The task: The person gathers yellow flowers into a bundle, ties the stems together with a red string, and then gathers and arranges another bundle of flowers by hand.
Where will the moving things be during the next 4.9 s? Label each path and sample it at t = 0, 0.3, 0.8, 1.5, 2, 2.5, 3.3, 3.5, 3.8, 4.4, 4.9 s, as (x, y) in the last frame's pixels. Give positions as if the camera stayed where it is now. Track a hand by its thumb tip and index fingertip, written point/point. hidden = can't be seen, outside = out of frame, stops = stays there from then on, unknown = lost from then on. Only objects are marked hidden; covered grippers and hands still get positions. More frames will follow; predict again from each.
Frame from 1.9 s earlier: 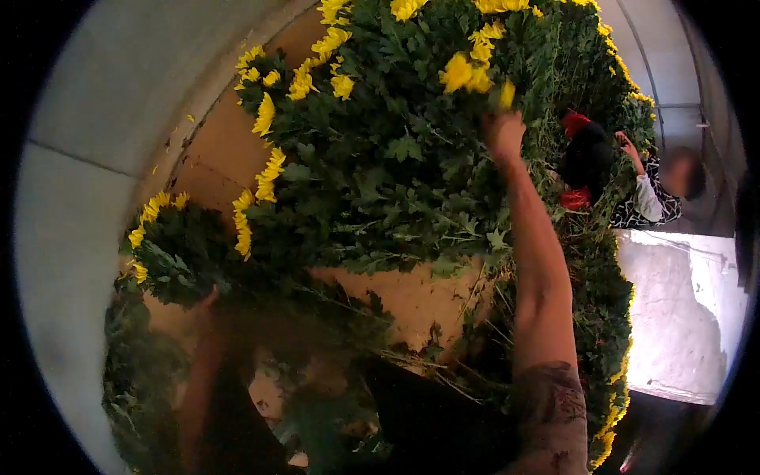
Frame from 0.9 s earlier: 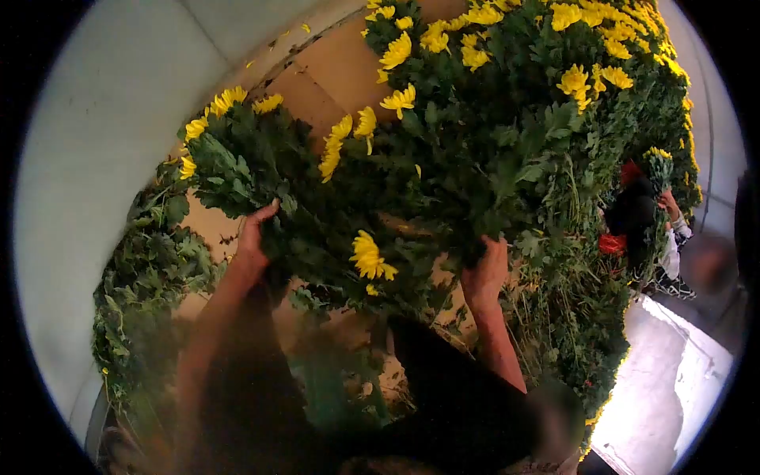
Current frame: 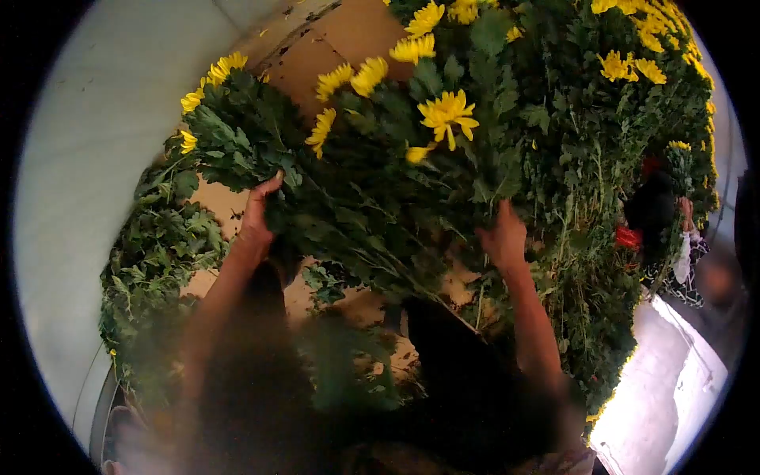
bunch of yellow chrysanthemums: (279, 172) (268, 171) (250, 187) (234, 204) (250, 197) (260, 182) (255, 179) (280, 147) (303, 140) (280, 145) (247, 188)
yellow chrysanthemum stem with side bud: (475, 178) (436, 163) (436, 163) (436, 163) (530, 121) (364, 142) (374, 148) (379, 156) (380, 179) (376, 184) (398, 164)
left hand: (276, 177)/(288, 170) (265, 183)/(276, 171) (244, 195)/(258, 185) (232, 217)/(247, 205) (249, 204)/(260, 197) (274, 202)/(274, 188) (264, 195)/(274, 186) (282, 171)/(297, 161) (301, 165)/(315, 150) (276, 153)/(292, 138) (245, 208)/(260, 190)
right hand: (480, 231)/(498, 193) (494, 197)/(503, 165) (455, 235)/(462, 209) (433, 202)/(442, 181) (515, 165)/(524, 156) (376, 163)/(391, 133) (378, 131)/(373, 127) (399, 126)/(383, 136) (398, 156)/(373, 165) (459, 239)/(452, 223) (416, 216)/(423, 190)

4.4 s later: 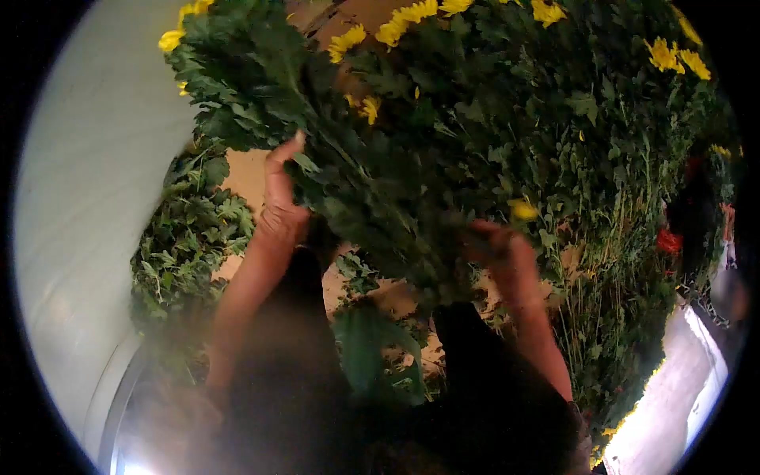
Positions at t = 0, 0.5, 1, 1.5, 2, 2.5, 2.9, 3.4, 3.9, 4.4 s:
bunch of yellow chrysanthemums: (309, 131) (276, 175) (290, 150) (334, 138) (330, 134) (339, 158) (305, 186) (299, 179) (295, 180) (327, 141)
yellow chrysanthemum stem with side bud: (416, 172) (439, 151) (472, 84) (372, 120) (363, 123) hidden hidden hidden hidden hidden
left hand: (304, 140)/(322, 123) (273, 196)/(290, 178) (305, 159)/(318, 157) (338, 168)/(354, 157) (356, 186)/(352, 153) (354, 197)/(361, 187) (309, 204)/(318, 191) (297, 205)/(309, 192) (301, 201)/(307, 197) (342, 174)/(349, 172)
right hand: (501, 236)/(495, 218) (458, 207)/(465, 180) (466, 202)/(473, 174) (402, 220)/(405, 194) (383, 174)/(393, 141) (370, 194)/(384, 160) (436, 185)/(445, 155) (495, 156)/(514, 124) (472, 186)/(495, 158) (556, 147)/(565, 133)

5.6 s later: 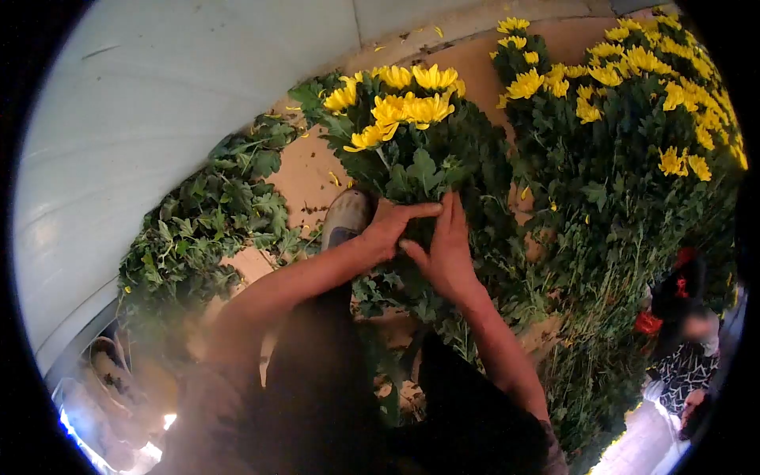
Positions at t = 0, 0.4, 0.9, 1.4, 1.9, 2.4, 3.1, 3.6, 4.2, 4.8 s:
bunch of yellow chrysanthemums: (416, 172) (412, 171) (415, 175) (408, 181) (426, 190) (464, 198) (362, 183) (323, 196) (321, 203) (324, 206)
left hand: (434, 205)/(437, 189) (430, 216)/(432, 195) (442, 230)/(448, 200) (417, 236)/(426, 211) (437, 232)/(434, 219) (453, 230)/(451, 213) (354, 221)/(364, 208) (320, 225)/(335, 208) (315, 232)/(335, 219) (321, 232)/(333, 227)
right hand: (409, 241)/(448, 190) (418, 197)/(433, 169) (412, 152)/(429, 149) (431, 203)/(456, 167) (461, 209)/(478, 184) (516, 221)/(526, 203) (447, 248)/(479, 199) (549, 226)/(570, 199) (486, 248)/(496, 222) (493, 233)/(501, 210)

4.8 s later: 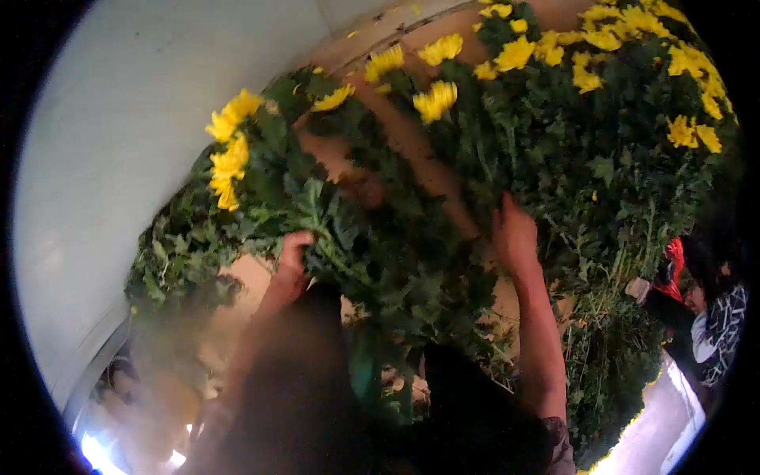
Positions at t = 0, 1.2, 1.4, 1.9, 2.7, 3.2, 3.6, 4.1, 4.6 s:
bunch of yellow chrysanthemums: (309, 208) (320, 200) (320, 204) (355, 164) (369, 158) (345, 182) (350, 174) (367, 166) (421, 156)
left hand: (308, 237)/(321, 229) (315, 229)/(331, 217) (318, 227)/(336, 216) (370, 186)/(376, 180) (377, 196)/(391, 184) (349, 191)/(369, 191) (356, 193)/(374, 191) (382, 200)/(393, 183) (422, 197)/(429, 177)
right hand: (494, 219)/(501, 193) (429, 210)/(452, 178) (427, 225)/(433, 179) (476, 251)/(492, 188) (411, 244)/(428, 190) (462, 209)/(478, 175) (480, 208)/(473, 174) (429, 231)/(424, 178) (500, 210)/(498, 187)

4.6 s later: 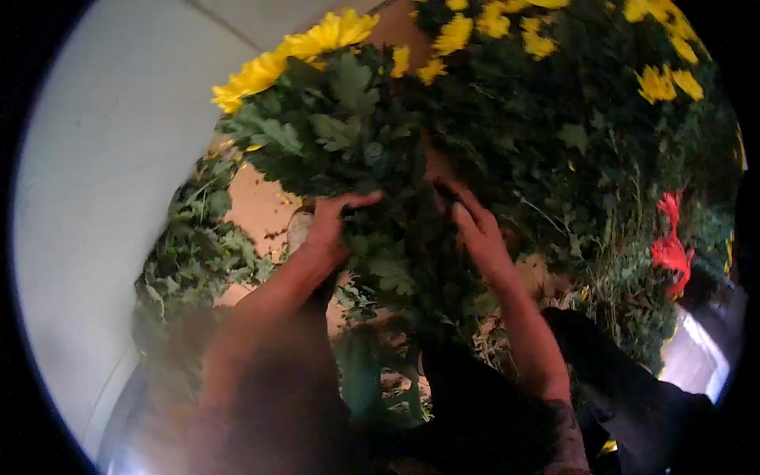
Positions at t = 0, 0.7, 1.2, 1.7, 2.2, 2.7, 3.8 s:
bunch of yellow chrysanthemums: (362, 166) (632, 393) outside hidden hidden outside outside
left hand: (366, 209)/(373, 186) (567, 442)/(582, 421) outside unknown
right hand: (455, 205)/(453, 180) (504, 429)/(544, 398) (485, 466)/(547, 446) unknown

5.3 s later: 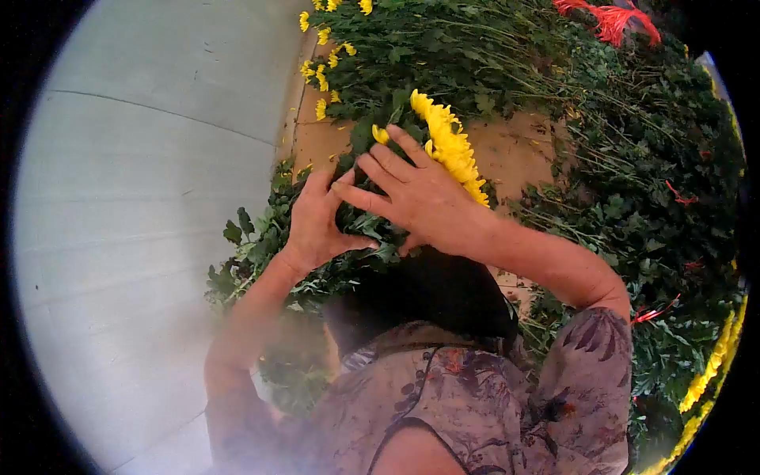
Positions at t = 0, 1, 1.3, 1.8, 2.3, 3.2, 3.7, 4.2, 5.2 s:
bunch of yellow chrysanthemums: (386, 196) (364, 197) (406, 189) (374, 179) (392, 160) (251, 139) (186, 192) (191, 158) (317, 117)
green plastic stool: hidden hidden hidden hidden hidden (451, 257) (427, 281) (423, 277) hidden
left hand: (370, 240)/(357, 166) (348, 244)/(328, 190) (364, 247)/(348, 194) (356, 246)/(335, 193) (370, 239)/(353, 197) (276, 242)/(264, 212) (237, 273)/(224, 245) (270, 245)/(257, 219) (297, 208)/(284, 175)
right hand: (403, 241)/(345, 187) (422, 207)/(418, 83) (461, 116)/(447, 70) (439, 178)/(448, 129) (381, 197)/(374, 166) (465, 251)/(472, 242) (491, 308)/(497, 305) (488, 296)/(492, 293) (524, 233)/(523, 223)

